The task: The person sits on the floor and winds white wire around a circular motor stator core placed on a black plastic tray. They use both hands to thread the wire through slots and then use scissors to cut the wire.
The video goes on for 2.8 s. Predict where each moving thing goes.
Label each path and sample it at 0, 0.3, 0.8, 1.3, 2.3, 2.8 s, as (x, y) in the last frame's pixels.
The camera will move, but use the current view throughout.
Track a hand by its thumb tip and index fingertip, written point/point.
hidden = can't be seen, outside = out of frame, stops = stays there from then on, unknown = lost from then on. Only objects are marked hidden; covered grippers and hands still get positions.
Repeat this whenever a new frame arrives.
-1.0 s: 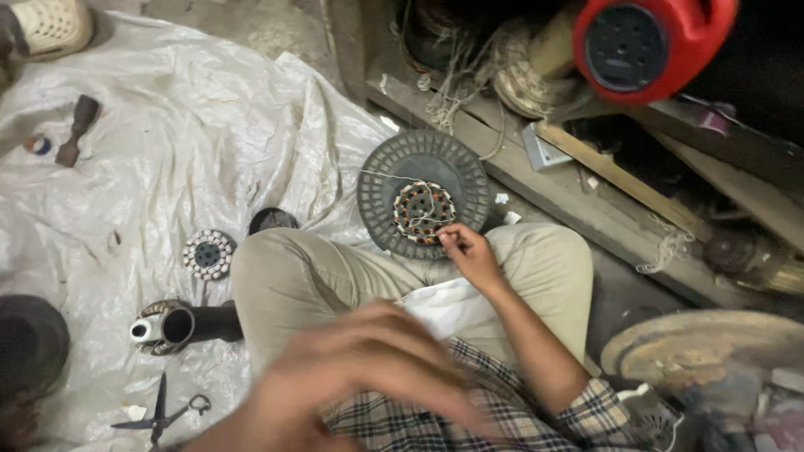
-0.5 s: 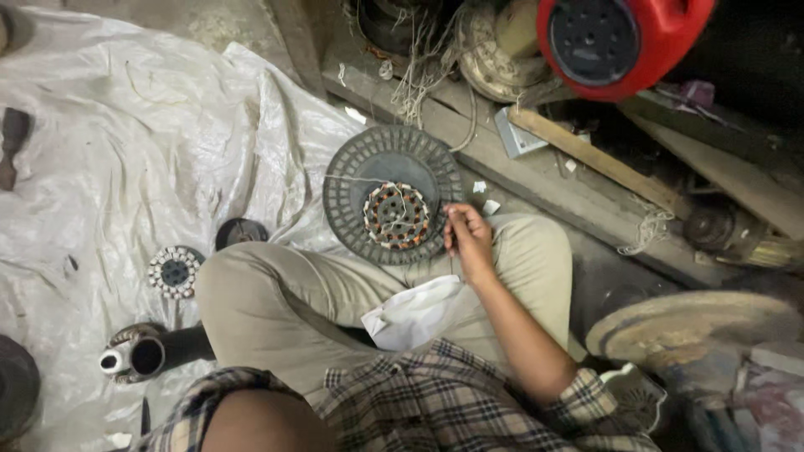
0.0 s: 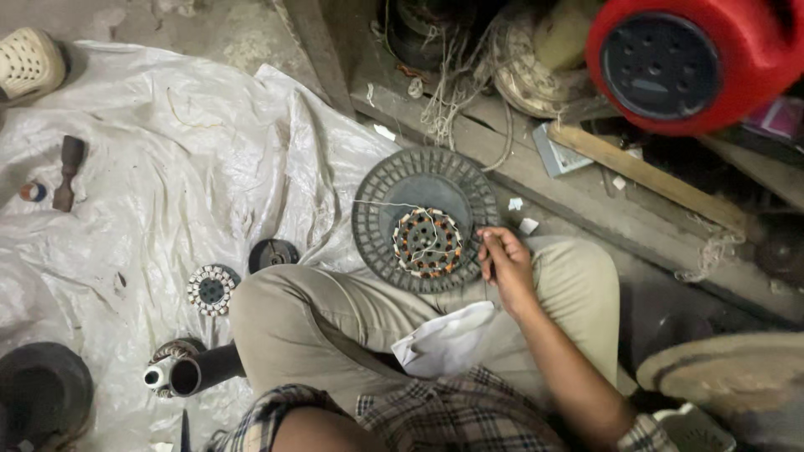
left hand: (100, 293)/(143, 266) (143, 276)/(175, 258) (158, 288)/(185, 266) (388, 416)/(422, 370) (372, 259)/(370, 256) (374, 265)/(368, 262)
right hand: (491, 235)/(480, 236) (490, 225)/(480, 226) (494, 224)/(485, 225) (488, 223)/(479, 223) (466, 239)/(466, 231) (459, 233)/(468, 227)

